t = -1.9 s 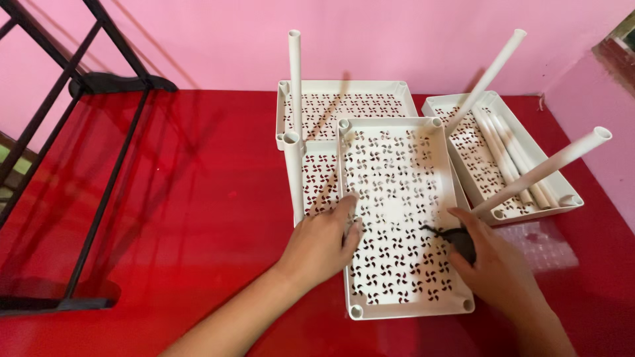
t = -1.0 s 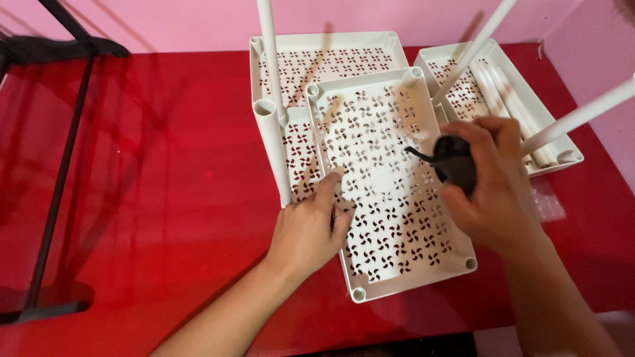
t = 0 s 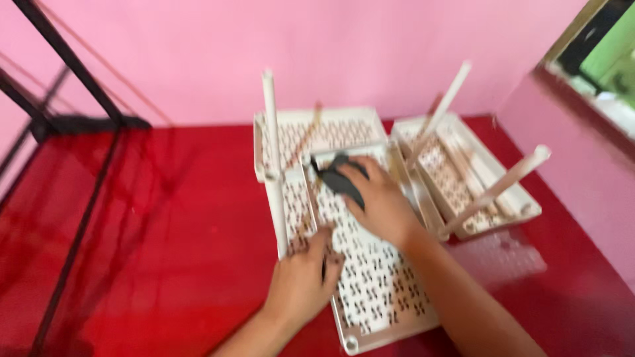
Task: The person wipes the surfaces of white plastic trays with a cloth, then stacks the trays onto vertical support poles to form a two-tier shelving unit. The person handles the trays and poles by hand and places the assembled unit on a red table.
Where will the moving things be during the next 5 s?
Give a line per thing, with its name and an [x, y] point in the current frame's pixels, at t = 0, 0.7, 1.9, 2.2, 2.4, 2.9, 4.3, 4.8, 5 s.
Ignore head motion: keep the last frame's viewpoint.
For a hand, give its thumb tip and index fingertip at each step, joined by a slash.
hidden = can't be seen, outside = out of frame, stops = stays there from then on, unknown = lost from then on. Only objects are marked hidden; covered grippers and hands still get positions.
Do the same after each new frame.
dark gray and yellow cloth: [340, 178] [330, 182] [327, 173] [326, 172] [321, 184] [333, 170] [313, 181] [318, 189] [311, 192]
white perforated plastic tray: [369, 238] [368, 232] [364, 229] [362, 227] [361, 228] [364, 228] [360, 229] stops
left hand: [337, 253]/[331, 222] [333, 256]/[330, 225] [329, 254]/[324, 223] [326, 255]/[323, 222] [326, 256]/[320, 224] [329, 257]/[333, 234] [330, 258]/[329, 244] stops
right hand: [345, 197]/[341, 166] [344, 205]/[329, 179] [342, 191]/[330, 172] [345, 190]/[328, 172] [338, 201]/[322, 188] [342, 185]/[341, 167] [322, 192]/[318, 179] [324, 203]/[319, 187] [320, 208]/[313, 189]

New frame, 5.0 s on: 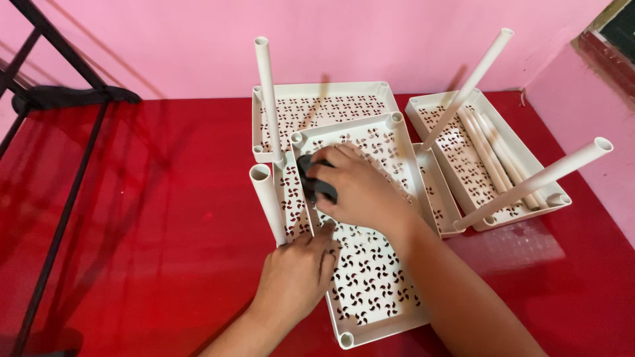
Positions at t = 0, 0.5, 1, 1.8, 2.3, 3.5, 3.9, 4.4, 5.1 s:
dark gray and yellow cloth: [315, 178] [323, 176] [322, 176] [326, 197] [324, 188] [336, 202] [336, 200] [335, 197] [334, 202]
left hand: [329, 252]/[330, 234] [327, 252]/[328, 222] [334, 259]/[327, 219] [331, 262]/[326, 224] [330, 263]/[321, 221] [334, 259]/[328, 246] stops
right hand: [323, 196]/[316, 175] [332, 187]/[321, 173] [326, 181]/[319, 161] [329, 204]/[320, 189] [326, 215]/[316, 178] [344, 216]/[335, 199] [344, 217]/[333, 200] [341, 211]/[327, 190] [341, 218]/[328, 197]

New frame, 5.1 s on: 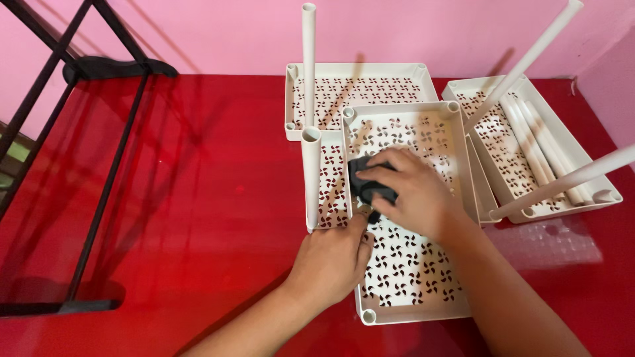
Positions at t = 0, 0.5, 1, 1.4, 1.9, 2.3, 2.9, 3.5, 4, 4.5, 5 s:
dark gray and yellow cloth: [369, 181] [372, 196] [371, 184] [370, 200] [379, 205] [372, 194] [374, 220] [369, 222] [365, 221] [381, 199] [372, 217]
white perforated plastic tray: [408, 203] [408, 205] [408, 204] [408, 205] [413, 207] [409, 204] [406, 204] [405, 201] [405, 199] [405, 197] [400, 179]
left hand: [366, 239]/[362, 221] [367, 241]/[357, 237] [366, 240]/[362, 218] [368, 239]/[359, 233] [367, 244]/[363, 235] [365, 244]/[358, 231] [366, 250]/[355, 242] [388, 309]/[384, 285] [385, 333]/[376, 298] [378, 328]/[374, 293] [380, 283]/[384, 281]
right hand: [375, 198]/[363, 176] [370, 213]/[364, 190] [375, 200]/[366, 179] [375, 214]/[363, 200] [389, 223]/[375, 186] [395, 224]/[374, 185] [381, 241]/[371, 214] [381, 242]/[367, 225] [380, 237]/[366, 217] [388, 217]/[378, 196] [382, 237]/[363, 208]

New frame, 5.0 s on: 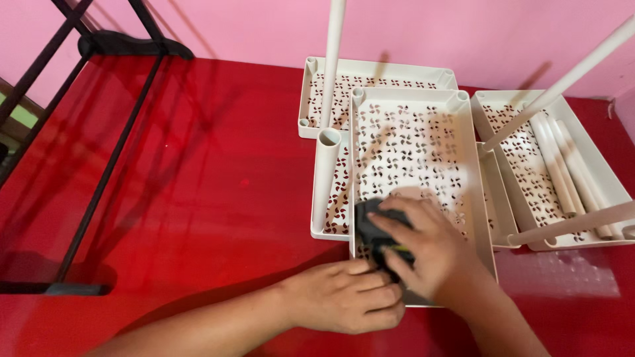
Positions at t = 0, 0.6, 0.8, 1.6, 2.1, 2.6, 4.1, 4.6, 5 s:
dark gray and yellow cloth: [381, 230] [384, 233] [391, 215] [380, 255] [398, 239] [404, 287] [370, 261] [376, 272] [377, 270]
white perforated plastic tray: [417, 193] [423, 186] [424, 188] [425, 193] [427, 190] [432, 190] [406, 192] stops
left hand: [383, 303]/[388, 301] [376, 315]/[388, 311] [378, 317]/[391, 311] [377, 319]/[391, 315] [376, 318]/[395, 312] [375, 315]/[385, 316] [370, 309]/[369, 305] [373, 317]/[368, 313] [378, 315]/[373, 313]
right hand: [390, 253]/[373, 219] [398, 254]/[382, 229] [401, 238]/[393, 210] [391, 276]/[383, 261] [406, 264]/[393, 244] [408, 311]/[409, 292] [381, 276]/[364, 258] [382, 272]/[369, 259] [388, 267]/[373, 250]

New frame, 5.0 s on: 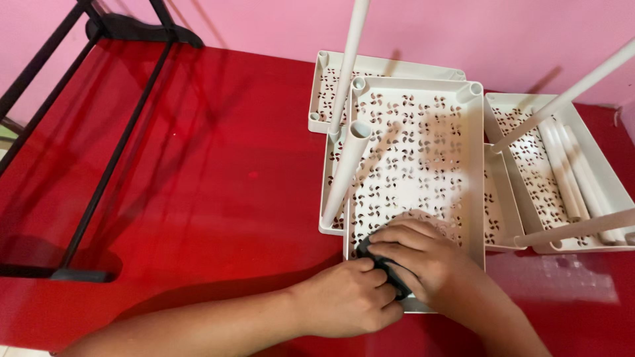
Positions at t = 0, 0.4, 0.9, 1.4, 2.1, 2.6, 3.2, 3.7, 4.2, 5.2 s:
dark gray and yellow cloth: [383, 266] [385, 263] [396, 244] [406, 232] [401, 232] [401, 247] [420, 231] [437, 236] [427, 260] [420, 277]
white perforated plastic tray: [416, 192] [414, 188] [416, 190] [422, 194] [417, 204] [420, 214] [421, 228] [425, 249] stops
left hand: [383, 311]/[378, 309] [382, 310]/[379, 306] [382, 310]/[375, 306] [388, 309]/[394, 292] [401, 331]/[390, 307] [388, 332]/[390, 314] [391, 343]/[408, 323] [418, 325]/[410, 306] [404, 286]/[402, 226] [384, 302]/[366, 284]
right hand: [394, 264]/[380, 247] [394, 268]/[378, 247] [398, 252]/[387, 231] [411, 236]/[404, 216] [403, 239]/[395, 221] [397, 255]/[388, 239] [423, 228]/[420, 209] [452, 218]/[442, 207] [433, 233]/[432, 213] [476, 189]/[475, 180]

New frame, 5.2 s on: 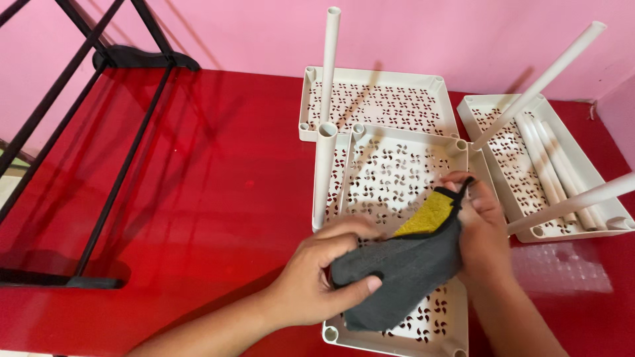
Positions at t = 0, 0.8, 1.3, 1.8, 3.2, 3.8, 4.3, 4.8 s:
dark gray and yellow cloth: [402, 266] [396, 250] [381, 251] [385, 252] [384, 229] [369, 230] [369, 242] [372, 243]
left hand: [367, 287]/[351, 273] [368, 289]/[393, 264] [360, 262]/[367, 216] [358, 246]/[357, 215] [372, 290]/[361, 282] [374, 298]/[371, 282] [376, 294]/[363, 285] [376, 299]/[361, 290]
right hand: [450, 184]/[448, 176] [436, 209]/[438, 166] [402, 235]/[402, 201] [407, 229]/[402, 226] [401, 243]/[377, 219] [393, 250]/[358, 221] [389, 275]/[358, 238] [396, 256]/[362, 244]

